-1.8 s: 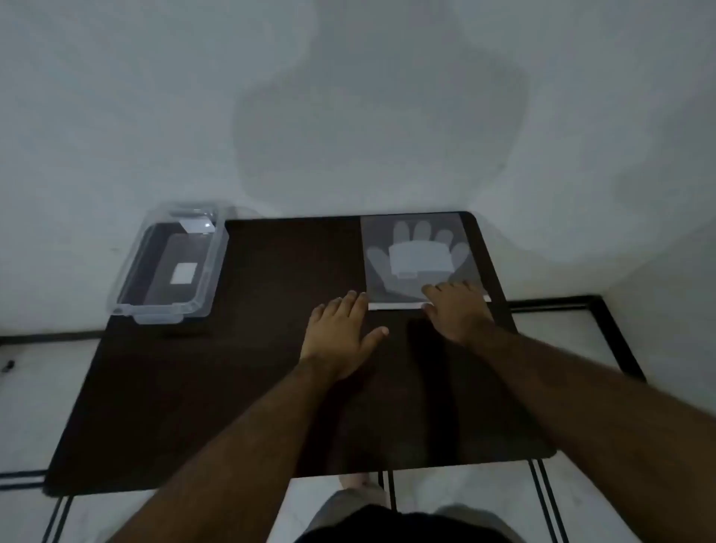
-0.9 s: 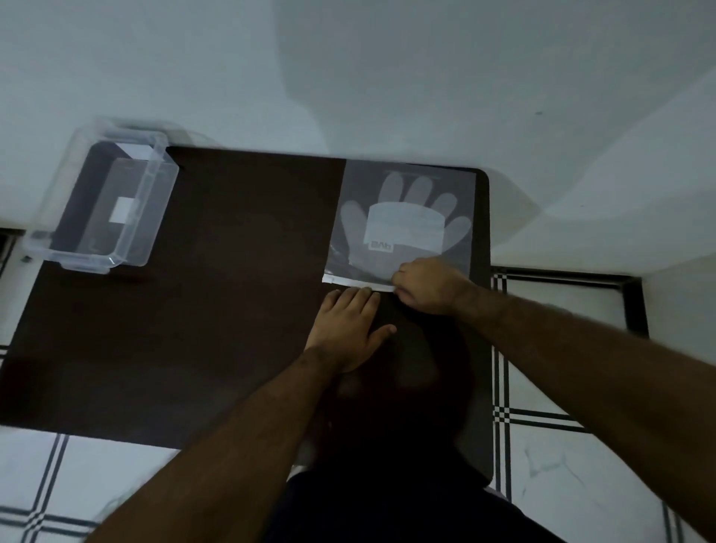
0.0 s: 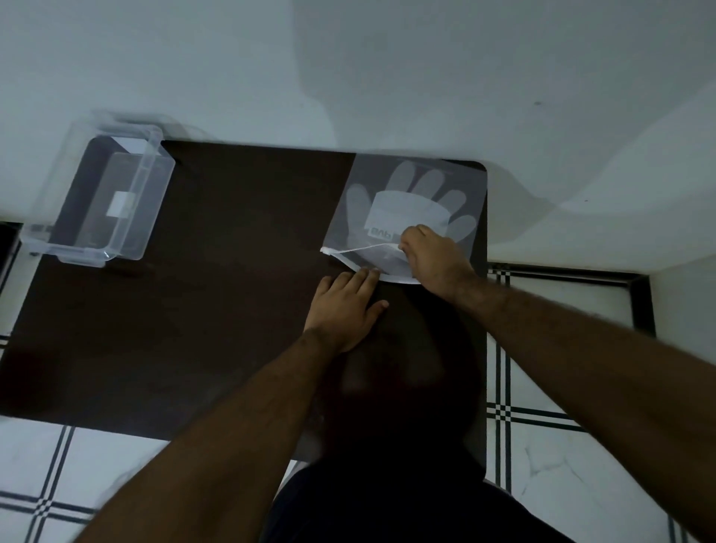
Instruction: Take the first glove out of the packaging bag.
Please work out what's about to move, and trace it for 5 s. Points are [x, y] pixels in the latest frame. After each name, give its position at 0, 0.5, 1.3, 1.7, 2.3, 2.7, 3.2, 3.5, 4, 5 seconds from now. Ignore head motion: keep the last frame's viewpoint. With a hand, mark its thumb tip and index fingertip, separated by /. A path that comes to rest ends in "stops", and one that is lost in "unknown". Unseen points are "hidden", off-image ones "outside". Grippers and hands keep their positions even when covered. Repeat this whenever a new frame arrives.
translucent zip packaging bag: [408, 215] [399, 212] [398, 211] [398, 212] [398, 211] [396, 211] [394, 212] [392, 220] stops
clear disposable plastic glove: [405, 222] [397, 219] [395, 217] [395, 217] [392, 216] [380, 238] [372, 313] [364, 332] [362, 326] [372, 323]
clear disposable plastic glove: [405, 222] [397, 219] [395, 217] [394, 216] [392, 215] [379, 236] [369, 316] [360, 340] [346, 344] [335, 357]
left hand: [383, 299]/[374, 268] [375, 264]/[375, 265] [383, 265]/[381, 254] [380, 264]/[377, 261] [386, 265]/[383, 259] [376, 287]/[375, 283] [363, 376]/[360, 374] [350, 398]/[349, 396] [347, 404]/[348, 370] [325, 412]/[327, 371]
right hand: [402, 245]/[405, 246] [402, 228]/[406, 236] [395, 228]/[399, 235] [391, 234]/[399, 247] [390, 225]/[395, 209] [386, 232]/[390, 201] [388, 230]/[391, 201] [364, 283]/[367, 261] [357, 345]/[361, 319] [375, 338]/[375, 309]

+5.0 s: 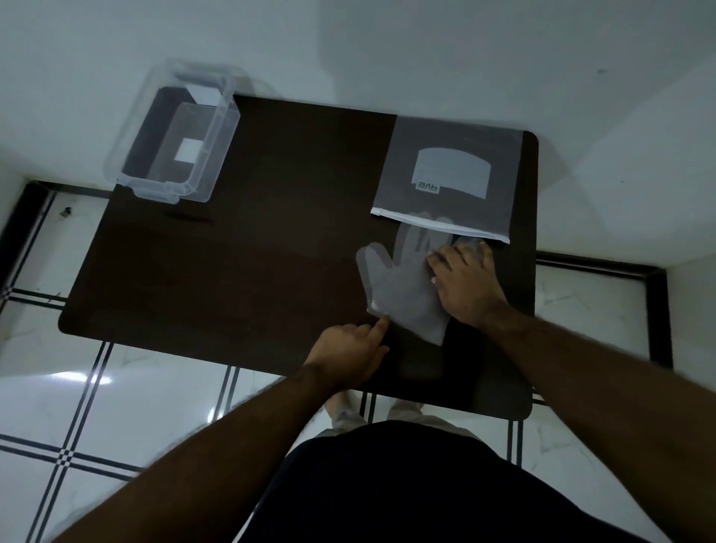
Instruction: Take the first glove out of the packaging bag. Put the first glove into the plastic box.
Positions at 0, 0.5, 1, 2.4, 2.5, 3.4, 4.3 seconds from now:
clear disposable plastic glove: [416, 280] [428, 268] [428, 269] [439, 252] [443, 253] [445, 121] [286, 41]
clear disposable plastic glove: [414, 280] [414, 280] [423, 273] [407, 286] [406, 287] [391, 317] [391, 317]
left hand: [386, 344]/[386, 310] [365, 313]/[365, 309] [372, 313]/[372, 314] [424, 317]/[424, 305] [425, 316]/[422, 307] [434, 82]/[431, 81] outside
right hand: [432, 282]/[431, 258] [376, 308]/[386, 304] [386, 299]/[386, 302] [460, 235]/[451, 242] [457, 229]/[449, 239] [458, 85]/[468, 61] outside

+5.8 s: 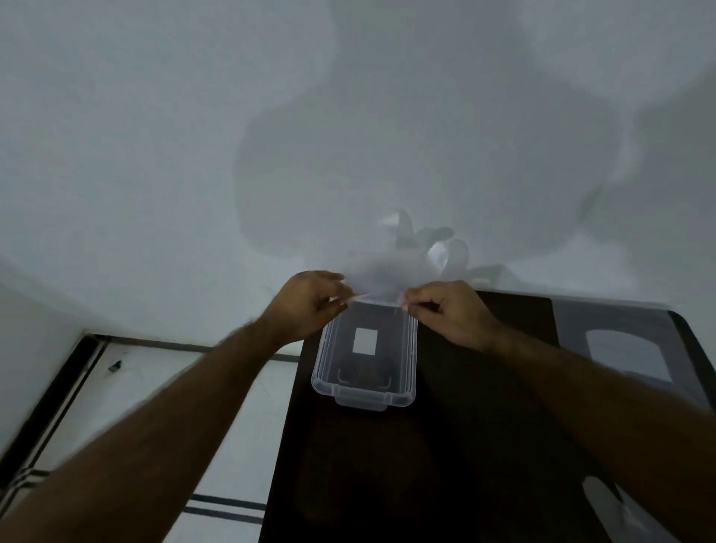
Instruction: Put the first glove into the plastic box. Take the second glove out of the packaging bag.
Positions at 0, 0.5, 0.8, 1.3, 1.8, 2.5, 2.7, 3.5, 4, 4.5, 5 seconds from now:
clear disposable plastic glove: [394, 266] [373, 325] [368, 330] [367, 332] [369, 341] stops
clear disposable plastic glove: [621, 515] [621, 515] [621, 515] [621, 515] [621, 515] [644, 504] [636, 498] [654, 492] [640, 434] [497, 347] [393, 266]
left hand: [344, 303]/[348, 297] [342, 362]/[345, 354] [340, 374]/[336, 365] [361, 374]/[350, 365] [400, 361]/[370, 372] outside outside outside [660, 432]/[676, 444] [488, 354]/[484, 358] [356, 233]/[361, 237]
right hand: [407, 310]/[402, 299] [395, 362]/[388, 358] [391, 379]/[388, 369] [387, 378]/[387, 370] [415, 360]/[412, 357] outside outside outside outside [574, 344]/[566, 343] [420, 238]/[419, 231]

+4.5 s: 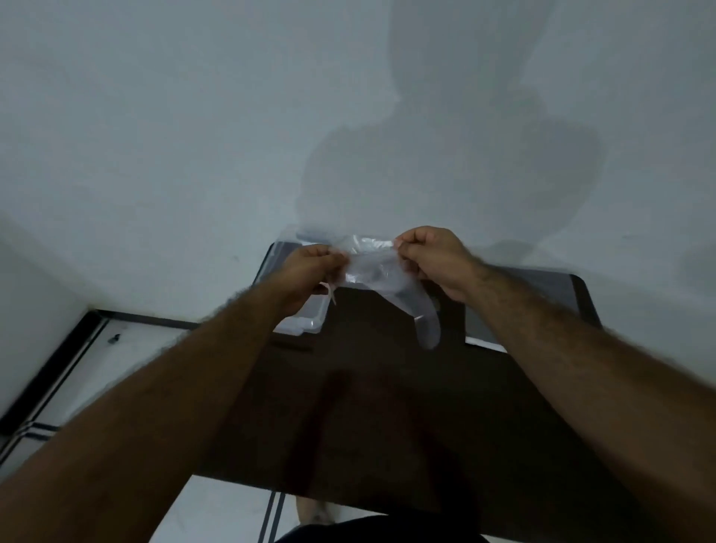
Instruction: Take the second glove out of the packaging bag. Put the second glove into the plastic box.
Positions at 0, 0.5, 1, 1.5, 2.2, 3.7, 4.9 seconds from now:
clear disposable plastic glove: [380, 275] [287, 204] [261, 162] [286, 249] [289, 270] [300, 271] [294, 272]
left hand: [342, 259]/[346, 267] [265, 180]/[269, 183] [248, 187]/[255, 189] [267, 278]/[279, 274] [270, 301]/[282, 294] [293, 265]/[295, 260] [272, 296]/[282, 293]
right hand: [402, 250]/[396, 249] [308, 182]/[306, 176] [295, 194]/[297, 191] [304, 276]/[303, 276] [308, 308]/[301, 303] [296, 307]/[301, 294] [303, 307]/[302, 302]

